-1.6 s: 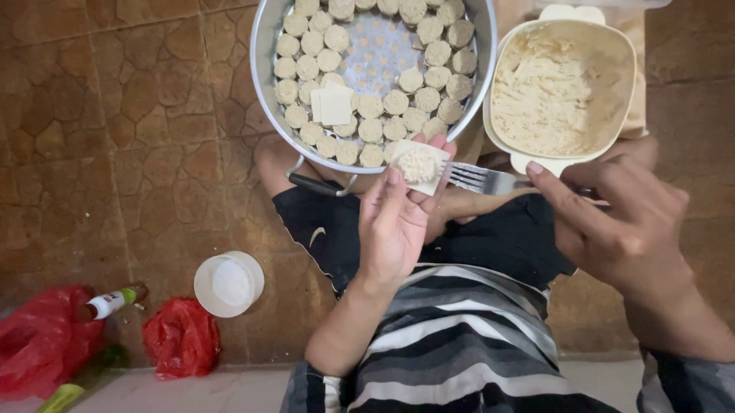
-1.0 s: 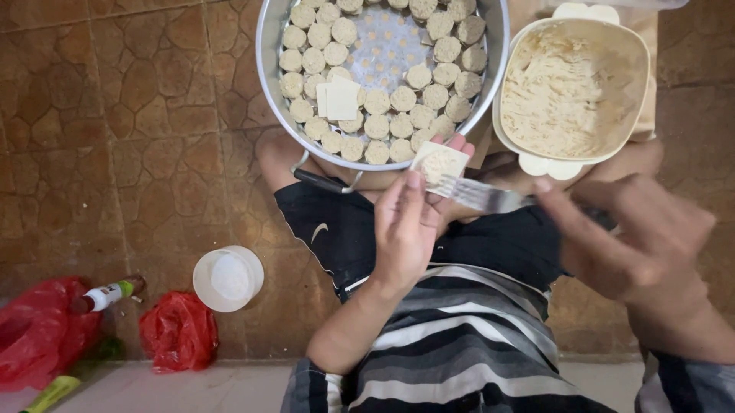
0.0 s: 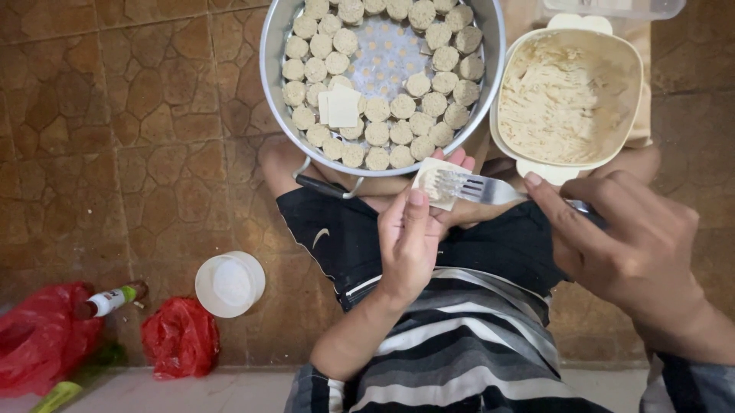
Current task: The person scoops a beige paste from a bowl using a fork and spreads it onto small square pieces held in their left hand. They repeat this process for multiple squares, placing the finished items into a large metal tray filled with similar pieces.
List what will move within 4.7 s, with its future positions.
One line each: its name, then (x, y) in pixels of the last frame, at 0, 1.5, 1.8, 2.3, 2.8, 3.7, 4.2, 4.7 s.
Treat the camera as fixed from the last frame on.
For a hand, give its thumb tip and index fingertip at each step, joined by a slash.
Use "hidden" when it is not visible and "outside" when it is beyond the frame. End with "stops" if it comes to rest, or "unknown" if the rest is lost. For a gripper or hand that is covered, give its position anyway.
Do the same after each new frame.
metal fork with dark handle: (521, 196) (534, 194) (526, 200) (505, 190) (596, 133) (576, 120) (548, 141) (541, 150)
square dumpling wrapper with beige filling: (440, 184) (435, 182) (435, 181) (439, 191) (437, 172) (443, 144) stops
left hand: (420, 194)/(440, 155) (422, 190)/(440, 155) (421, 191)/(441, 153) (412, 160)/(449, 135) (423, 148)/(446, 120) (438, 119)/(459, 104) stops
right hand: (559, 191)/(527, 181) (579, 183)/(548, 179) (560, 190)/(530, 182) (544, 185)/(507, 178) (626, 140)/(611, 137) (616, 134)/(606, 154) (580, 140)/(575, 160) (566, 152)/(570, 155)

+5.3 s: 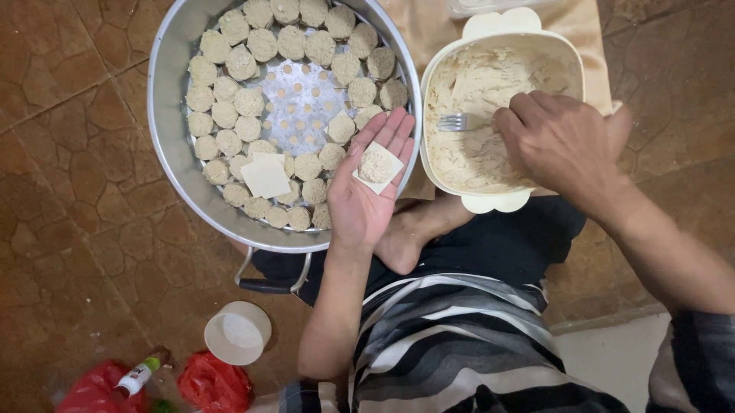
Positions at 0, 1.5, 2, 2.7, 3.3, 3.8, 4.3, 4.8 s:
metal fork with dark handle: (491, 123) (505, 98) (496, 107) (503, 103) (433, 162) (432, 189) (449, 207) (475, 212)
square dumpling wrapper with beige filling: (377, 168) (374, 166) (376, 167) (377, 166) (377, 184) (373, 230) (370, 256) (367, 253)
left hand: (361, 145)/(385, 116) (356, 144)/(380, 114) (359, 146)/(384, 114) (359, 146)/(381, 113) (352, 164)/(381, 123) (343, 212)/(372, 158) (344, 243)/(366, 180) (336, 240)/(355, 179)
right hand: (514, 115)/(521, 128) (536, 90)/(537, 116) (504, 106)/(522, 113) (516, 101)/(522, 105) (494, 167)/(443, 157) (465, 176)/(425, 181) (504, 190)/(443, 197) (515, 204)/(468, 207)

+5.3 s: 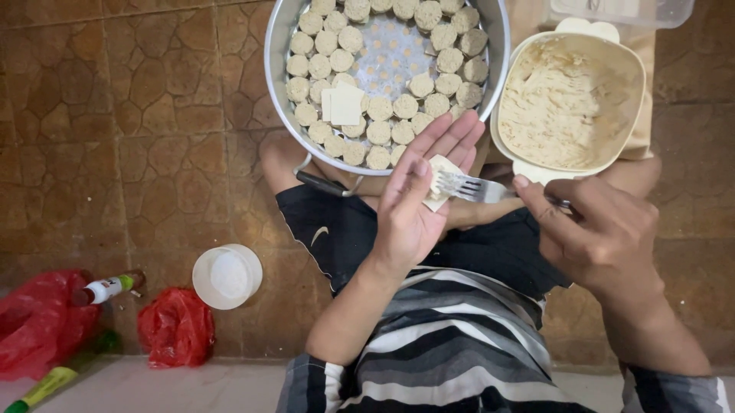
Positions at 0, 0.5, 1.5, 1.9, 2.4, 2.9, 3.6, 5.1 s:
metal fork with dark handle: (512, 194) (520, 199) (506, 209) (510, 214) (504, 208) (510, 205) (511, 210) (515, 213)
left hand: (429, 163)/(452, 120) (419, 168)/(442, 118) (426, 159)/(455, 138) (428, 162)/(452, 138) (425, 161)/(442, 135) (424, 163)/(443, 139) (431, 166)/(453, 145) (430, 165)/(449, 148)
right hand: (561, 192)/(516, 183) (563, 191)/(527, 185) (563, 212)/(510, 198) (564, 218)/(512, 202) (560, 208)/(502, 194) (556, 205)/(511, 188) (569, 215)/(507, 196) (575, 208)/(520, 200)

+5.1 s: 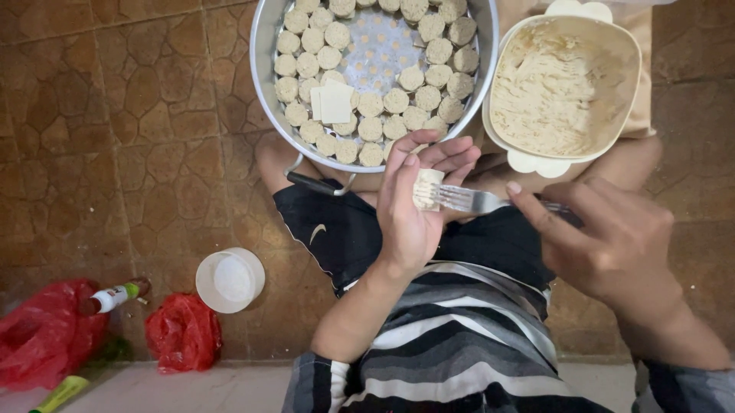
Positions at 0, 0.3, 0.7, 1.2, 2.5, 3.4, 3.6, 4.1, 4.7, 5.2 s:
left hand: (417, 158)/(435, 141) (414, 157)/(430, 137) (415, 157)/(432, 140) (413, 159)/(429, 136) (418, 158)/(437, 140) (414, 151)/(455, 125) (423, 164)/(440, 136) (428, 170)/(438, 139) (425, 170)/(431, 145) (426, 144)/(465, 119)
right hand: (566, 195)/(509, 190) (554, 206)/(506, 199) (553, 203)/(500, 196) (570, 196)/(518, 193) (560, 195)/(513, 186) (542, 195)/(493, 190) (541, 200)/(495, 189) (560, 210)/(504, 195) (559, 209)/(516, 200) (550, 205)/(506, 191)

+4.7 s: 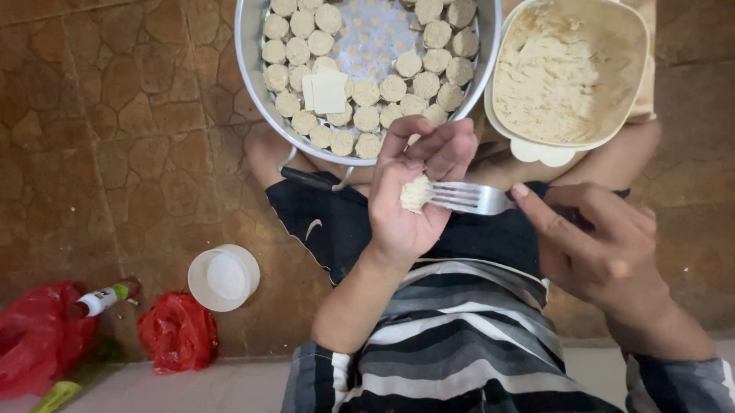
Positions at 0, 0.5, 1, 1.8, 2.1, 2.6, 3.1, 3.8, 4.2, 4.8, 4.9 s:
metal fork with dark handle: (512, 203) (503, 196) (508, 193) (501, 187) (497, 179) (507, 188) (497, 192) (511, 199) (508, 191) stops
square dumpling wrapper with beige filling: (416, 193) (422, 179) (424, 181) (408, 166) (412, 166) (406, 170) (413, 172) (419, 179) (416, 180) (426, 173) (427, 174)
left hand: (421, 163)/(427, 136) (421, 136)/(461, 108) (425, 145)/(451, 112) (408, 129)/(426, 105) (413, 132)/(433, 113) (403, 138)/(420, 114) (414, 140)/(428, 101) (420, 151)/(433, 117) (413, 147)/(422, 124) (433, 134)/(452, 93) (433, 135)/(446, 101)
right hand: (560, 200)/(516, 192) (551, 197)/(505, 183) (564, 197)/(515, 184) (560, 189)/(507, 175) (553, 180)/(502, 165) (547, 183)/(510, 176) (560, 186)/(500, 175) (556, 200)/(512, 186) (541, 198)/(504, 182) (564, 183)/(511, 174) (565, 188)/(509, 176)

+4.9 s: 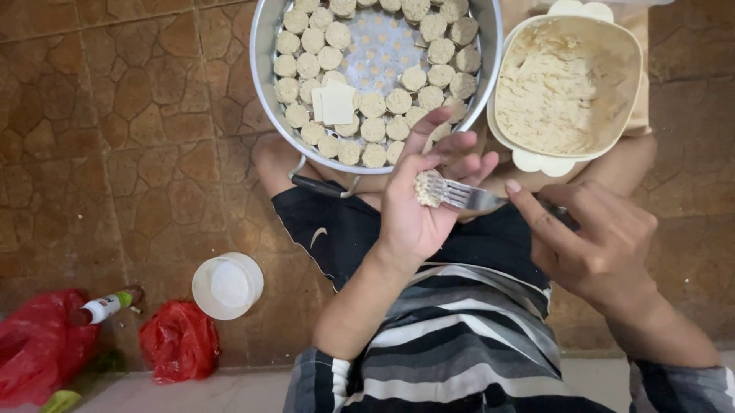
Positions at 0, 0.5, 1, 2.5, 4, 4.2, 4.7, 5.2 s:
left hand: (435, 149)/(448, 117) (432, 158)/(441, 128) (426, 155)/(435, 127) (427, 157)/(434, 136) (431, 165)/(437, 137) (437, 162)/(446, 135) (440, 144)/(462, 114) (438, 152)/(445, 129)
right hand: (563, 202)/(509, 189) (563, 203)/(516, 188) (552, 204)/(510, 189) (547, 210)/(507, 194) (542, 222)/(512, 199) (550, 218)/(521, 200) (568, 199)/(517, 187) (564, 211)/(518, 192)

